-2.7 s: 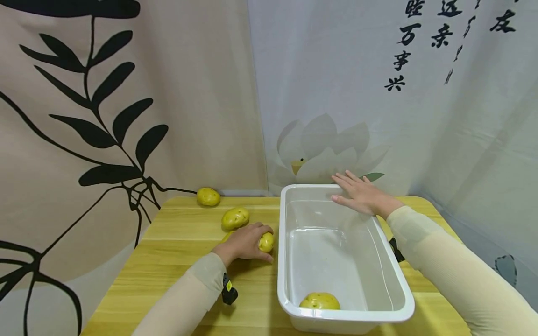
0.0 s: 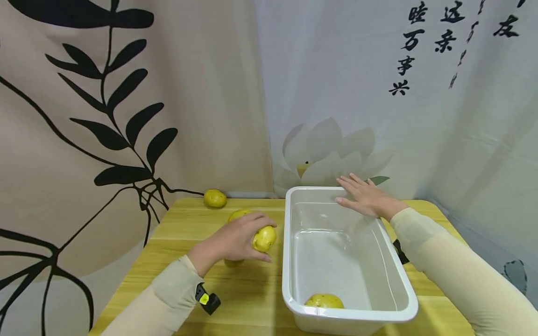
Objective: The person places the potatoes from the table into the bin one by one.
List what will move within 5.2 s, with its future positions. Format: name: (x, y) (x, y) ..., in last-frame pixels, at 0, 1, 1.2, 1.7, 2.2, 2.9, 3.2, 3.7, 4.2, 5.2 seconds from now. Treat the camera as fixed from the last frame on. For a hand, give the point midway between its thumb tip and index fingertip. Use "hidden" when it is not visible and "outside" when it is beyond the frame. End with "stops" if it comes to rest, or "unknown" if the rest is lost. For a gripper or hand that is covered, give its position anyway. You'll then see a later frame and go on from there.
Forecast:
large yellow potato: (263, 239) (270, 234) (273, 234) (290, 232) (306, 233) (328, 242) (335, 244) (339, 250) (350, 255) (365, 270)
left hand: (270, 243) (278, 240) (281, 240) (299, 238) (315, 238) (335, 248) (340, 252) (339, 261) (348, 268) (362, 282)

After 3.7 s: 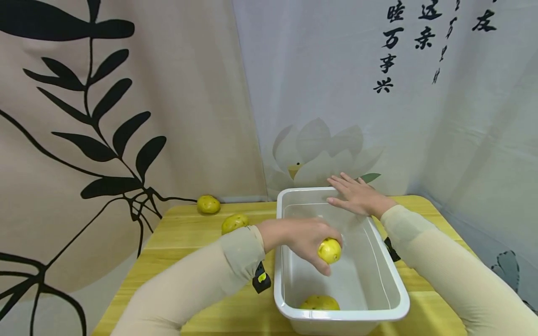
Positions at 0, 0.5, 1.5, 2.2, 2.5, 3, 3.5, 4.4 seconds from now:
large yellow potato: (329, 250) (340, 255) (355, 269) (352, 274) (348, 277) (337, 281) (336, 287) (344, 287)
left hand: (329, 261) (338, 268) (353, 281) (348, 288) (343, 291) (334, 293) (335, 290) (345, 284)

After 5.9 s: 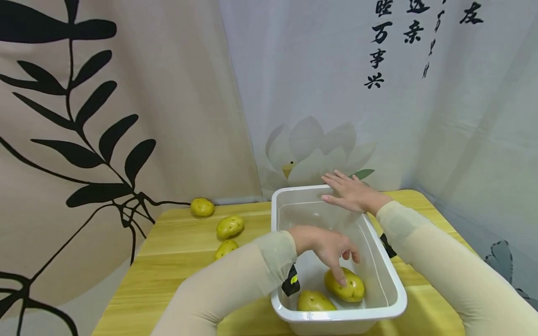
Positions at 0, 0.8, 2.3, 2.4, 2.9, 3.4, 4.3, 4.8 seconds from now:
left hand: (346, 273) (341, 267) (308, 230) (303, 228) (282, 217) (258, 213) (232, 227) (228, 242)

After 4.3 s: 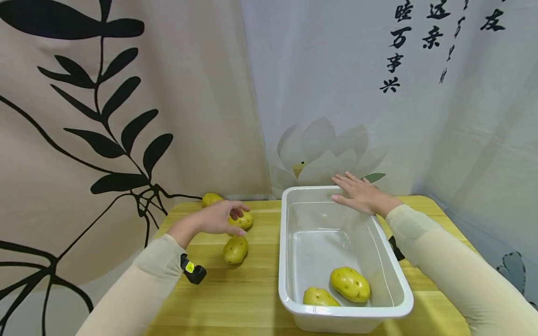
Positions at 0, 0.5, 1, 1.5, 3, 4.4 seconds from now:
left hand: (244, 222) (239, 236) (239, 241) (238, 241) (249, 248) (245, 252)

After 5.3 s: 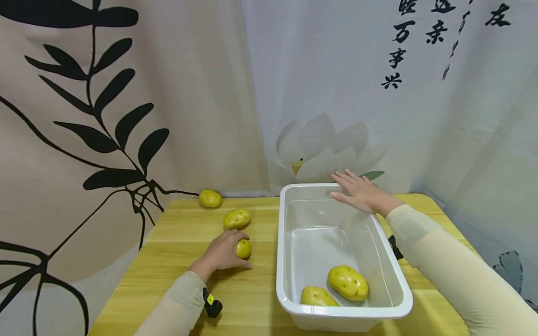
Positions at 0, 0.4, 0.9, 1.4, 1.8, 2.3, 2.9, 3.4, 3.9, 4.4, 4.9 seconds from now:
yellow potato: (242, 249) (241, 249) (241, 248) (239, 248) (237, 248) (240, 243) (245, 240) (251, 237) (256, 231) (265, 228) (282, 229)
left hand: (246, 252) (245, 250) (244, 249) (244, 249) (242, 249) (244, 245) (251, 243) (259, 240) (264, 235) (273, 232) (289, 233)

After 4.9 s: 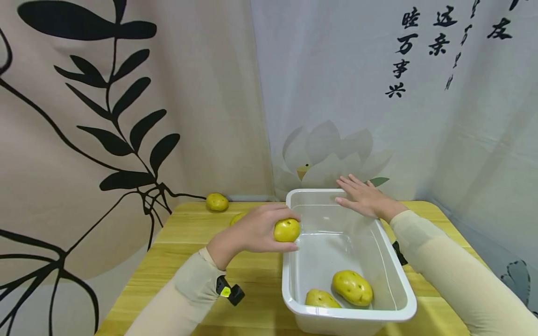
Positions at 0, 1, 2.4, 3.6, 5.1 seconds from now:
yellow potato: (287, 231) (315, 233) (351, 246) (363, 260) (316, 282)
left hand: (294, 235) (321, 239) (351, 255) (362, 271) (361, 277)

